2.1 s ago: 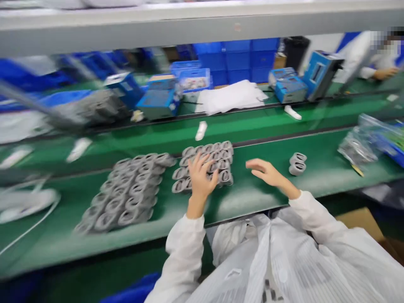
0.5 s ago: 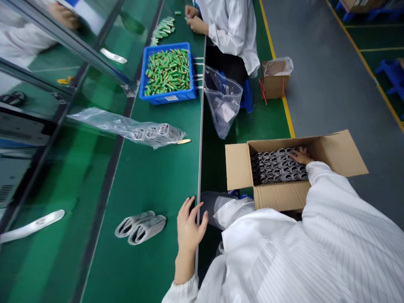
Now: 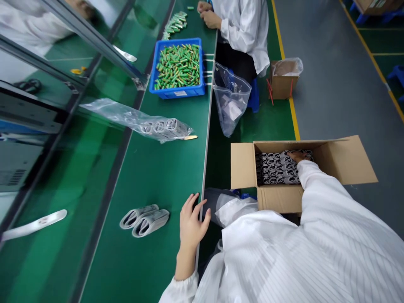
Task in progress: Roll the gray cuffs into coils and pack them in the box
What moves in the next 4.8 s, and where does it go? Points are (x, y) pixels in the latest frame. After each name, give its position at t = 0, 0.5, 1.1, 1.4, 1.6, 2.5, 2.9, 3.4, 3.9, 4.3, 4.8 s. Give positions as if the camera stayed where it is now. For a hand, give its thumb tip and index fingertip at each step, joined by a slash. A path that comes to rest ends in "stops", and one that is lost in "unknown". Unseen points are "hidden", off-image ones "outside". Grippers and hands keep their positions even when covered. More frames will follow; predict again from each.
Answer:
row of five gray cuffs: hidden (310, 150) (202, 169) (120, 242) (107, 242) (85, 266) (86, 272) (94, 272) (83, 287) (94, 270) outside
row of five gray cuffs: hidden (302, 156) (211, 184) (157, 234) (143, 233) (123, 250) (125, 254) (132, 252) (130, 267) (117, 274) (117, 274)
row of five gray cuffs: hidden (294, 161) (206, 218) (172, 246) (157, 243) (139, 255) (140, 258) (148, 254) (149, 274) (141, 277) (141, 277)
row of five gray cuffs: hidden (287, 166) (211, 241) (186, 260) (171, 253) (156, 256) (159, 257) (165, 257) (169, 288) (167, 281) (167, 281)
left hand: (208, 208)/(207, 200) (193, 216)/(178, 219) (143, 180)/(102, 184) outside/(108, 292) (144, 272)/(129, 270) (149, 269)/(125, 266) (155, 263)/(135, 258) (156, 278)/(148, 263) (198, 244)/(186, 228) outside outside

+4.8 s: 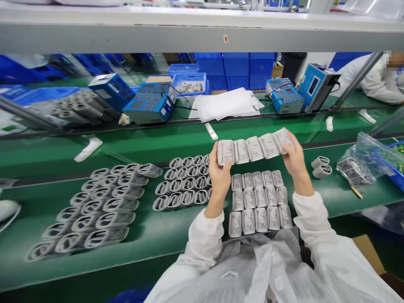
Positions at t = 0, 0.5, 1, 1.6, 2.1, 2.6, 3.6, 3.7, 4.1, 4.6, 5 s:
row of five gray cuffs: (254, 148) (250, 137) (251, 136) (251, 137) (248, 140) (246, 139) (242, 139) (243, 139) (242, 140) (241, 140) (239, 143)
left hand: (230, 157)/(215, 143) (205, 148)/(197, 127) (203, 149)/(200, 127) (200, 149)/(200, 128) (227, 153)/(197, 132) (218, 150)/(194, 134) (209, 148)/(190, 133) (209, 148)/(189, 133) (211, 147)/(191, 132) (213, 149)/(191, 134) (211, 152)/(187, 132)
right hand: (281, 144)/(282, 128) (277, 137)/(286, 113) (279, 135)/(286, 112) (280, 137)/(288, 113) (278, 141)/(288, 115) (273, 138)/(280, 116) (276, 138)/(285, 115) (276, 138)/(283, 115) (273, 140)/(283, 116) (279, 138)/(281, 117) (277, 143)/(282, 117)

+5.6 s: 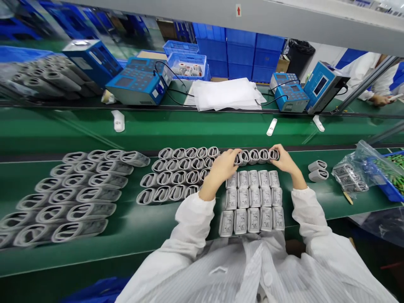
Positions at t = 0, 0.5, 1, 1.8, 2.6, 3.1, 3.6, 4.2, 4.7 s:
row of five gray cuffs: (253, 156) (251, 155) (243, 164) (243, 164) (243, 164) (255, 162) (259, 161) (270, 197) (271, 201)
single rolled gray cuff: (264, 155) (263, 160) (263, 175) (121, 175) (126, 173) (130, 171) stops
left hand: (235, 164)/(241, 151) (256, 161)/(258, 153) (270, 191)/(272, 168) (143, 167)/(129, 161) (157, 146)/(145, 131) (251, 165)/(256, 151) (258, 161)/(261, 147) (272, 173)/(283, 155) (274, 181)/(285, 164)
right hand: (271, 160)/(271, 150) (269, 164)/(267, 154) (260, 185)/(264, 154) (270, 158)/(271, 151) (271, 165)/(272, 155) (262, 164)/(262, 156) (264, 157)/(264, 146) (305, 171)/(286, 151) (318, 186)/(294, 161)

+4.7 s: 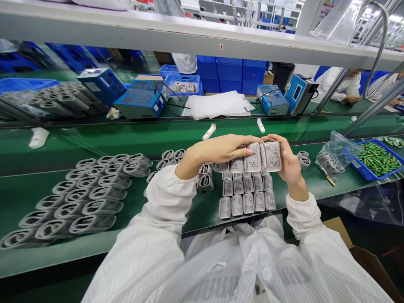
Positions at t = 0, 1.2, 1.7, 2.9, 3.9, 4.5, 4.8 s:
single rolled gray cuff: (304, 162) hidden (294, 165) (297, 159) (291, 157) (269, 149) (265, 149)
left hand: (254, 152)/(264, 144) (284, 156)/(283, 143) (266, 137)/(269, 145) (286, 169)/(280, 168) (285, 167)/(283, 161) (243, 155)/(245, 146) (233, 162)/(232, 149)
right hand: (283, 150)/(268, 138) (282, 155)/(287, 139) (296, 162)/(298, 153) (296, 152)/(282, 143) (289, 161)/(286, 142) (264, 153)/(264, 143) (266, 157)/(267, 151)

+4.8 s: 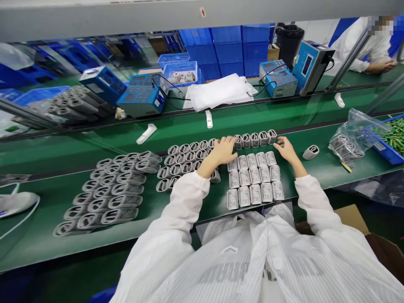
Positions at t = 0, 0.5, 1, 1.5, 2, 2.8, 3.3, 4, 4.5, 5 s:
row of five gray cuffs: (252, 161) (255, 153) (252, 170) (249, 176) (253, 176) (258, 176) (259, 173) (262, 171) (263, 169) (255, 150)
left hand: (237, 152)/(236, 138) (240, 155)/(238, 148) (220, 153)/(232, 159) (217, 158)/(230, 164) (215, 157)/(229, 164) (213, 157)/(226, 164) (207, 156)/(220, 162) (215, 156)/(226, 160) (218, 154)/(228, 157) (235, 156)/(231, 152)
right hand: (273, 144)/(274, 137) (280, 147)/(281, 143) (309, 154)/(308, 151) (311, 158)/(310, 155) (314, 160)/(312, 157) (317, 161)/(314, 159) (321, 161)/(317, 158) (319, 161)/(313, 158) (322, 162)/(310, 158) (279, 149)/(281, 148)

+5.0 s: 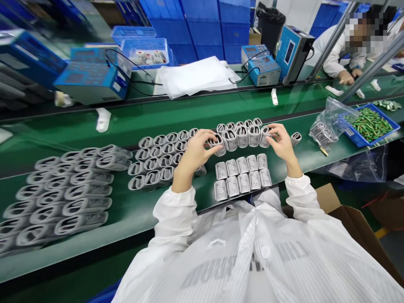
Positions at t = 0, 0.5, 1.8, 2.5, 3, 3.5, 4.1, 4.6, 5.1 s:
left hand: (221, 146)/(216, 143) (221, 164)/(219, 163) (211, 154)/(212, 151) (208, 156)/(210, 155) (208, 157)/(209, 156) (206, 158)/(207, 157) (199, 155)/(198, 156) (202, 150)/(200, 153) (203, 150)/(201, 153)
right hand: (266, 137)/(267, 136) (260, 156)/(262, 156) (288, 150)/(291, 155) (287, 151)/(290, 155) (286, 152)/(290, 156) (287, 152)/(291, 157) (292, 153)/(294, 157) stops

